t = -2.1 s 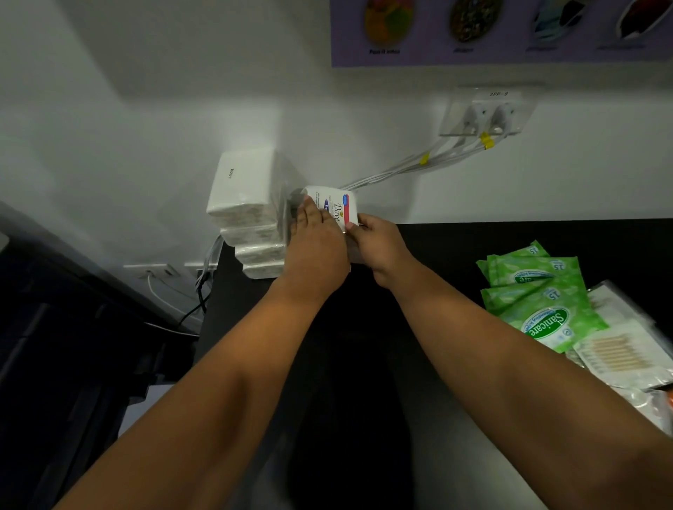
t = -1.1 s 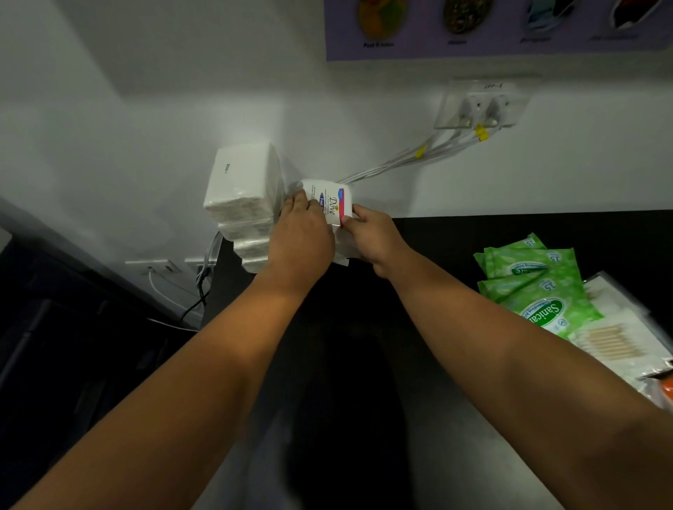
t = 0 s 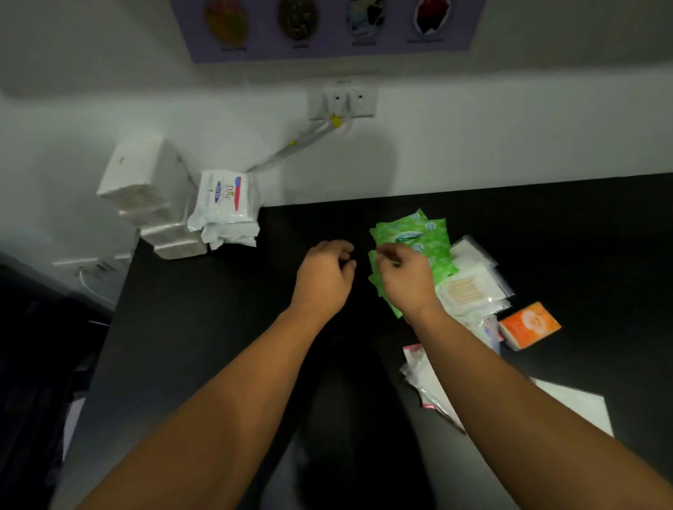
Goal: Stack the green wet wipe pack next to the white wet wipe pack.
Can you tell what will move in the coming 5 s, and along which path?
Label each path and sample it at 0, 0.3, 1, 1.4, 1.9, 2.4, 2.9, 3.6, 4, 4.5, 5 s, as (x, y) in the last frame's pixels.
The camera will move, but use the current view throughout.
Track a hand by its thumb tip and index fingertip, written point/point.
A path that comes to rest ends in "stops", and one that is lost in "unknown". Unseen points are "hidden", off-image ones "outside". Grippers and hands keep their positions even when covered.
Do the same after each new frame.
green Sanicare wet wipe pack: (423, 263) (412, 272) (310, 254) (291, 241) (284, 224) (283, 221) (283, 221) (283, 221) hidden hidden hidden
green Sanicare wet wipe pack: (406, 260) (406, 260) (406, 260) (406, 260) (406, 260) (406, 260) (405, 263) (304, 220) (288, 223) (285, 218) (288, 213)
left hand: (351, 264)/(350, 249) (401, 290)/(382, 260) (305, 264)/(294, 258) (281, 267)/(270, 253) (286, 261)/(279, 246) (326, 255)/(324, 244) (394, 276)/(383, 243) (297, 229)/(281, 224) (286, 249)/(280, 237) (308, 239)/(304, 223) (404, 246)/(390, 210)
right hand: (379, 258)/(374, 253) (418, 294)/(421, 278) (343, 289)/(338, 269) (305, 268)/(307, 247) (304, 244)/(301, 226) (344, 255)/(340, 241) (411, 278)/(420, 244) (314, 230)/(313, 229) (301, 227)/(304, 228) (321, 225)/(320, 218) (416, 231)/(425, 213)

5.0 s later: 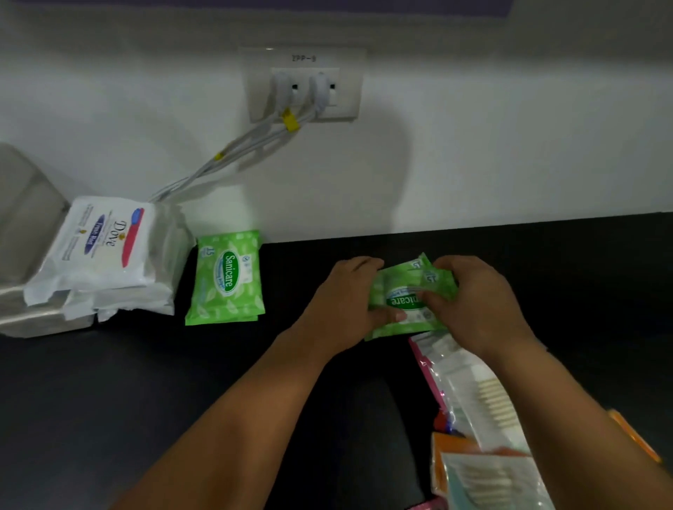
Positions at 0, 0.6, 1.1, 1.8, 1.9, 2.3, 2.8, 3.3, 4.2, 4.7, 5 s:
green Sanicare wet wipe pack: (409, 299) (406, 299) (263, 252) (231, 265) (227, 264) (224, 273) (224, 273) (224, 273) hidden hidden hidden
green Sanicare wet wipe pack: (391, 277) (391, 277) (391, 277) (391, 277) (391, 277) (391, 277) (408, 280) (377, 280) (228, 256) (224, 261) (227, 264)
left hand: (403, 315)/(381, 258) (403, 308)/(385, 270) (257, 269)/(225, 266) (233, 302)/(212, 274) (231, 302)/(208, 272) (286, 277)/(283, 245) (399, 294)/(388, 244) (369, 295)/(351, 263) (242, 290)/(218, 268) (230, 323)/(214, 275) (314, 380)/(313, 332)
right hand: (420, 293)/(432, 265) (439, 295)/(435, 262) (286, 274)/(284, 261) (248, 280)/(241, 266) (245, 281)/(241, 269) (322, 260)/(320, 244) (413, 291)/(428, 257) (377, 285)/(413, 249) (244, 279)/(245, 279) (265, 293)/(280, 276) (352, 350)/(347, 316)

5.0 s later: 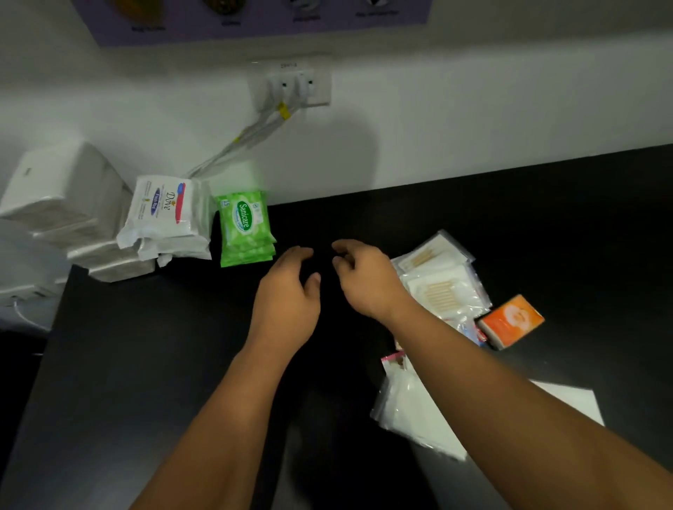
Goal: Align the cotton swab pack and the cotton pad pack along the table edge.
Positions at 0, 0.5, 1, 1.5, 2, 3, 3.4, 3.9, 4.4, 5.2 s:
clear bag with white cotton pads: (419, 412) (419, 412) (414, 401) (405, 331) (341, 289) (306, 223) (295, 220) (307, 223) stops
clear bag with white cotton pads: hidden hidden hidden (421, 402) (421, 402) (421, 402) (421, 402) (421, 402) (422, 399) (355, 313)
left hand: (315, 276)/(311, 250) (428, 381)/(396, 338) (426, 404)/(393, 377) (391, 343)/(352, 327) (358, 292)/(360, 291) (310, 254)/(305, 252) (304, 248)/(300, 245) (353, 308)/(352, 295) (415, 392)/(392, 355) (323, 297)/(319, 283)
right hand: (336, 258)/(333, 241) (440, 357)/(428, 329) (436, 396)/(424, 369) (428, 327)/(430, 333) (383, 289)/(365, 283) (325, 252)/(313, 232) (316, 247)/(306, 228) (373, 277)/(359, 267) (423, 372)/(408, 347) (376, 320)/(375, 321)

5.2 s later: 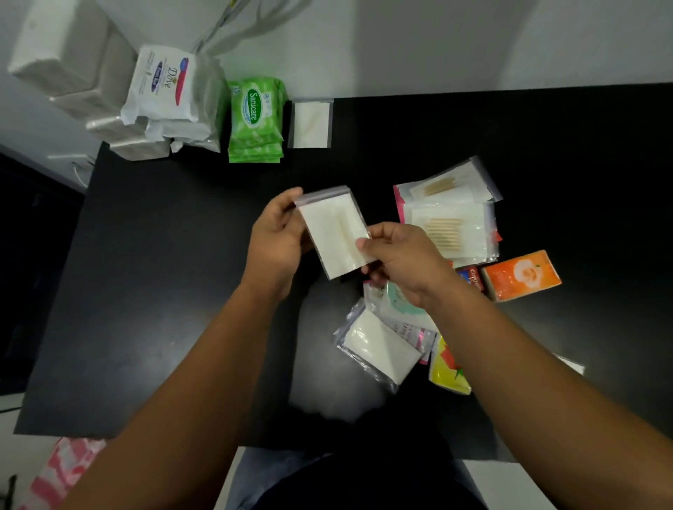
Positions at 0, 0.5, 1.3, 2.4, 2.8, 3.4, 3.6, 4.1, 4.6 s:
clear bag with white cotton pads: (336, 232) (310, 128) (307, 117) (311, 128) (311, 128) (311, 128) (311, 128) hidden hidden
clear bag with white cotton pads: (379, 346) (379, 346) (379, 346) (382, 351) (371, 344) (342, 269) (334, 234) (303, 141) (311, 115)
left hand: (307, 209)/(307, 194) (302, 161)/(304, 141) (305, 148)/(304, 144) (381, 352)/(364, 301) (344, 325)/(357, 313) (321, 245)/(322, 228) (298, 216)/(308, 221) (298, 171)/(294, 158) (297, 137)/(287, 114)
right hand: (359, 244)/(358, 244) (332, 157)/(329, 147) (323, 129)/(329, 130) (383, 336)/(389, 300) (388, 323)/(388, 306) (360, 282)/(359, 275) (345, 251)/(355, 252) (325, 166)/(321, 163) (337, 122)/(332, 126)

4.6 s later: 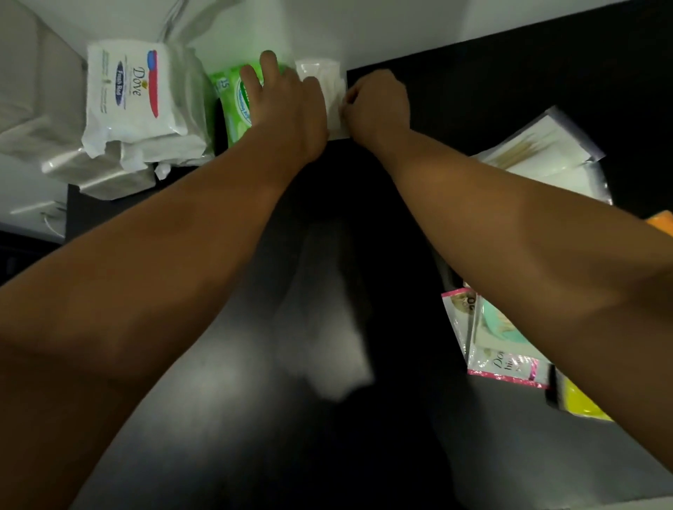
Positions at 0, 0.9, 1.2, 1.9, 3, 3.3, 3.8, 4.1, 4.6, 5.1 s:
clear bag of cotton swabs: (548, 212) (548, 212) (547, 215) (493, 124) (326, 99) (332, 99) (342, 99) stops
clear bag with white pad and swabs: hidden hidden hidden hidden hidden (559, 178) (535, 197) (536, 195) (529, 194) (463, 80)
left hand: (311, 128)/(293, 101) (488, 186)/(476, 161) (535, 236)/(516, 180) (444, 149)/(438, 143) (304, 133)/(303, 120) (355, 95)/(350, 75) (528, 231)/(512, 177) (544, 214)/(514, 211) (508, 202)/(494, 178) (443, 101)/(425, 93)
right hand: (356, 100)/(349, 107) (539, 148)/(530, 132) (563, 226)/(596, 179) (514, 147)/(544, 108) (354, 106)/(351, 107) (390, 86)/(384, 101) (565, 180)/(572, 151) (557, 205)/(566, 178) (551, 194)/(566, 166) (481, 125)/(475, 132)

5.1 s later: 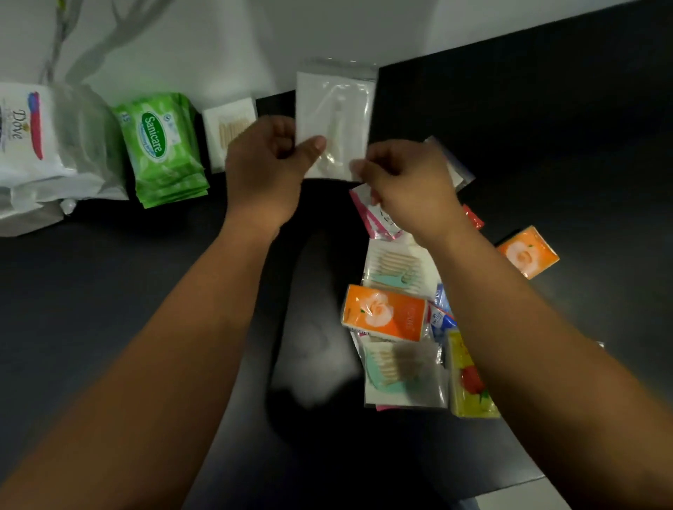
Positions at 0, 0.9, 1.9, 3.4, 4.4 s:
clear bag with white pad and swabs: (334, 121) (230, 130) (239, 126) hidden hidden
clear bag of cotton swabs: (450, 165) (450, 165) (420, 163) (228, 126) (240, 131)
bag of swabs with green floss picks: (397, 269) (397, 269) (397, 269) (397, 269) (451, 275)
left hand: (321, 139)/(304, 131) (213, 152)/(217, 141) (410, 198)/(401, 173) (211, 140)/(209, 129) (394, 269)/(391, 236)
right hand: (358, 160)/(357, 164) (254, 146)/(261, 148) (436, 174)/(449, 143) (247, 136)/(260, 132) (420, 271)/(411, 228)

